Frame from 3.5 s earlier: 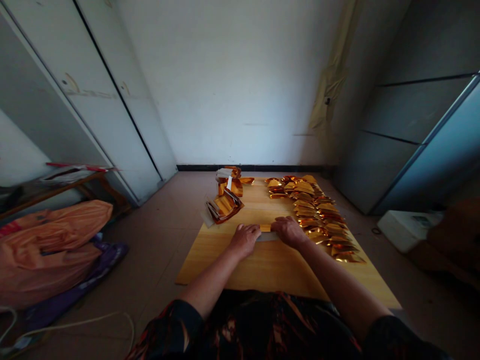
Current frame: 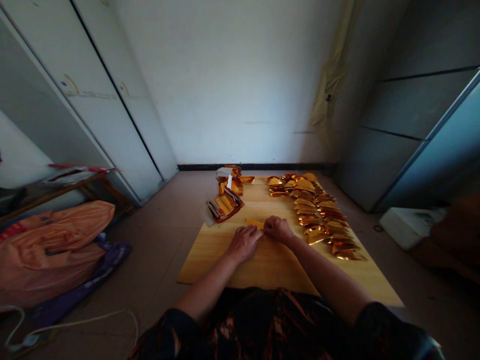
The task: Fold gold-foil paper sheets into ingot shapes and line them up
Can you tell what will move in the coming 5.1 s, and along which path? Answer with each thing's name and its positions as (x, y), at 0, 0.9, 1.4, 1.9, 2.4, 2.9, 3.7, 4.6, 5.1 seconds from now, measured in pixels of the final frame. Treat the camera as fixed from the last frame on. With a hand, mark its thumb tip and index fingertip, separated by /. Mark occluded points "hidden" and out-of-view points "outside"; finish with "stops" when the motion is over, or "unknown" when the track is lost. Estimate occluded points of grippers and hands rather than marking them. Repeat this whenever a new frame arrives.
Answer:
left hand: (255, 240)/(262, 235) (255, 239)/(262, 238) (254, 230)/(253, 231) (258, 238)/(257, 237) (256, 233)/(255, 237) (257, 233)/(258, 236) (258, 236)/(258, 233) (257, 241)/(257, 236) (256, 240)/(257, 238)
right hand: (266, 229)/(266, 230) (267, 227)/(265, 227) (262, 236)/(261, 238) (265, 234)/(260, 236) (263, 234)/(262, 238) (263, 233)/(260, 233) (263, 232)/(261, 228) (259, 239)/(258, 233) (259, 241)/(262, 242)

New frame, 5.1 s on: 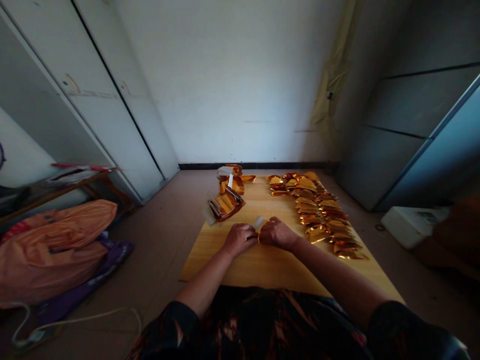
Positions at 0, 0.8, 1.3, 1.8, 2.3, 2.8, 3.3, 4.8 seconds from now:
right hand: (261, 240)/(263, 241) (261, 240)/(259, 237) (260, 232)/(261, 235) (261, 231)/(262, 234) (261, 230)/(262, 233) (261, 231)/(262, 232) (262, 230)/(263, 231) (265, 231)/(263, 233)

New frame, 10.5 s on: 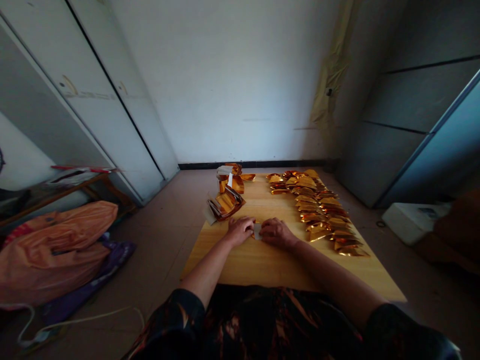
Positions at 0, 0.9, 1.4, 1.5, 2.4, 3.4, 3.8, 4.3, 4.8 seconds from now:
left hand: (250, 231)/(253, 231) (254, 236)/(256, 228) (252, 234)/(256, 229) (252, 234)/(256, 228) (251, 234)/(254, 234) (251, 235)/(254, 233) (253, 233)/(255, 232) (249, 231)/(256, 220) (252, 230)/(257, 229)
right hand: (264, 240)/(259, 235) (259, 234)/(256, 237) (256, 231)/(255, 233) (255, 229)/(256, 232) (254, 232)/(255, 232) (261, 230)/(258, 226) (260, 234)/(256, 236) (265, 234)/(267, 235) (266, 230)/(266, 233)

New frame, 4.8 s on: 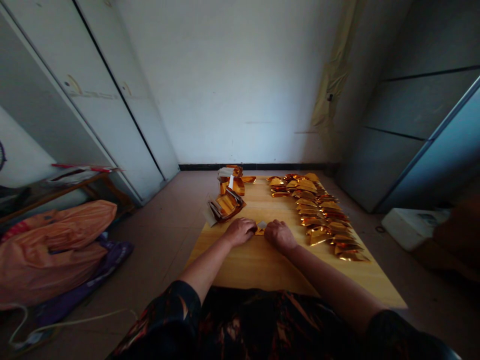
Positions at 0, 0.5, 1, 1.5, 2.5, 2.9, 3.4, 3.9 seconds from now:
gold-foil paper sheet with gray backing: (259, 229) (256, 229) (257, 227) (257, 226) (259, 221) stops
left hand: (253, 233)/(258, 231) (253, 233)/(256, 229) (253, 230)/(255, 229) (253, 232)/(256, 228) (249, 224)/(253, 220) (251, 220)/(252, 219) stops
right hand: (267, 233)/(267, 236) (261, 233)/(260, 235) (262, 232)/(263, 232) (262, 229)/(263, 231) (267, 222)/(265, 222) (266, 218)/(266, 220) stops

